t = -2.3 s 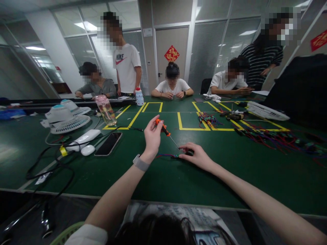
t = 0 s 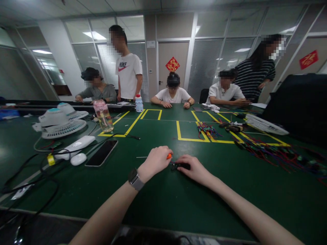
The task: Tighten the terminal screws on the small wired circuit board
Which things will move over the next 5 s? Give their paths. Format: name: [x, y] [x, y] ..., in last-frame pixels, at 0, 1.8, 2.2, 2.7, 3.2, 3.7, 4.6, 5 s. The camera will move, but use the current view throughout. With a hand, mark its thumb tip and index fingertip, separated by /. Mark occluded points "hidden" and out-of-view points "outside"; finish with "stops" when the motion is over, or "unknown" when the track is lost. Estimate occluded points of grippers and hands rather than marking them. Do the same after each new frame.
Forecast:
orange and black screwdriver: [161, 157] [166, 159] [165, 160] [166, 160] [166, 161] [167, 163] [170, 166] [172, 144]
small wired circuit board: [175, 167] [236, 144] [236, 145] [239, 145] [240, 147] stops
small wired circuit board: hidden hidden hidden hidden hidden hidden [195, 132] [180, 155]
left hand: [171, 157]/[172, 156] [176, 159]/[177, 157] [176, 160]/[177, 159] [177, 161]/[177, 159] [177, 161]/[178, 160] [178, 163]/[179, 162] [180, 167]/[181, 166] [175, 145]/[178, 136]
right hand: [179, 168]/[173, 165] [233, 145]/[235, 146] [235, 145]/[239, 146] [239, 146]/[242, 148] [242, 147]/[243, 150] [219, 137]/[218, 136] [193, 134]/[195, 134] [185, 157]/[182, 156]

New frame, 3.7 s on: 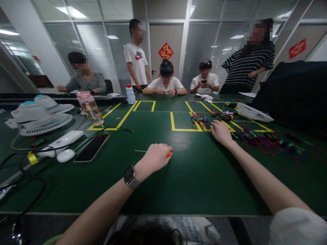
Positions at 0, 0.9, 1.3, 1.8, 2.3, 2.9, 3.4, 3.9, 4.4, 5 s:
orange and black screwdriver: [160, 154] [164, 157] [165, 135] [160, 135] [165, 139] [164, 138] [162, 140] [169, 144] [170, 145] [173, 145]
small wired circuit board: hidden [189, 122] [173, 146] [174, 157] [174, 157] [174, 157] [177, 163] [171, 163] stops
small wired circuit board: hidden hidden [180, 125] [180, 125] [187, 121] hidden hidden hidden hidden hidden
left hand: [171, 154]/[172, 152] [173, 157]/[175, 157] [168, 136]/[171, 127] [165, 134]/[167, 126] [168, 138]/[172, 130] [168, 137]/[171, 129] [164, 129]/[164, 123] [171, 136]/[169, 131] [173, 139]/[171, 133] [173, 138]/[178, 131]
right hand: [211, 126]/[210, 125] [186, 124]/[188, 125] [178, 148]/[176, 146] [185, 124]/[180, 119] [189, 120]/[188, 120] [177, 124]/[177, 118] [177, 165]/[172, 160] [175, 166]/[170, 161] stops

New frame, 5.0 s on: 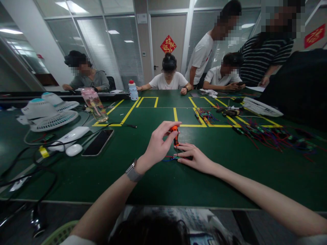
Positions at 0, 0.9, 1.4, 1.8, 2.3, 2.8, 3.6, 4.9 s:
left hand: [177, 132]/[182, 125] [177, 133]/[183, 127] [178, 134]/[182, 124] [178, 135]/[185, 126] [179, 135]/[186, 124] [185, 137]/[189, 131] [184, 136]/[190, 126] [177, 130]/[180, 124]
right hand: [178, 161]/[173, 156] [180, 160]/[177, 156] [186, 164]/[179, 157] [182, 163]/[178, 158] [178, 164]/[178, 161] [175, 163]/[176, 161] stops

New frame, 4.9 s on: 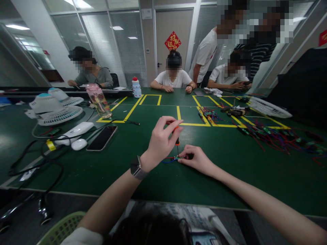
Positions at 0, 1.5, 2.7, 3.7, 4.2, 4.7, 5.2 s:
left hand: [182, 128]/[184, 122] [183, 130]/[192, 123] [181, 132]/[190, 123] [181, 133]/[191, 123] [182, 133]/[190, 123] [182, 133]/[190, 123] [184, 133]/[192, 125]
right hand: [178, 161]/[178, 159] [178, 160]/[177, 158] [185, 157]/[180, 156] [193, 154]/[187, 143] [197, 153]/[187, 137] stops

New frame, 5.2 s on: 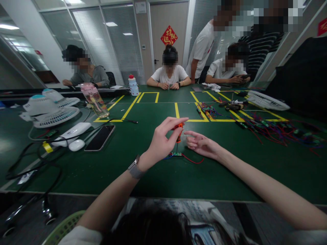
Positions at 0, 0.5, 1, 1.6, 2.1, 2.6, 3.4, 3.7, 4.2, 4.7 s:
right hand: [197, 148]/[186, 134] [197, 147]/[186, 135] [195, 148]/[187, 139] [195, 148]/[187, 140] [195, 149]/[187, 141] [193, 149]/[186, 141] [179, 157]/[176, 154] stops

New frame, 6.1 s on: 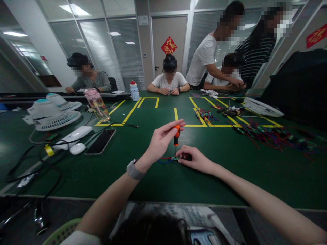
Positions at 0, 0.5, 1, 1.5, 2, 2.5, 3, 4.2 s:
left hand: [178, 130]/[184, 120] [176, 128]/[183, 121] [178, 131]/[184, 125] [180, 133]/[181, 130] [175, 129]/[181, 124] [176, 130]/[185, 120] stops

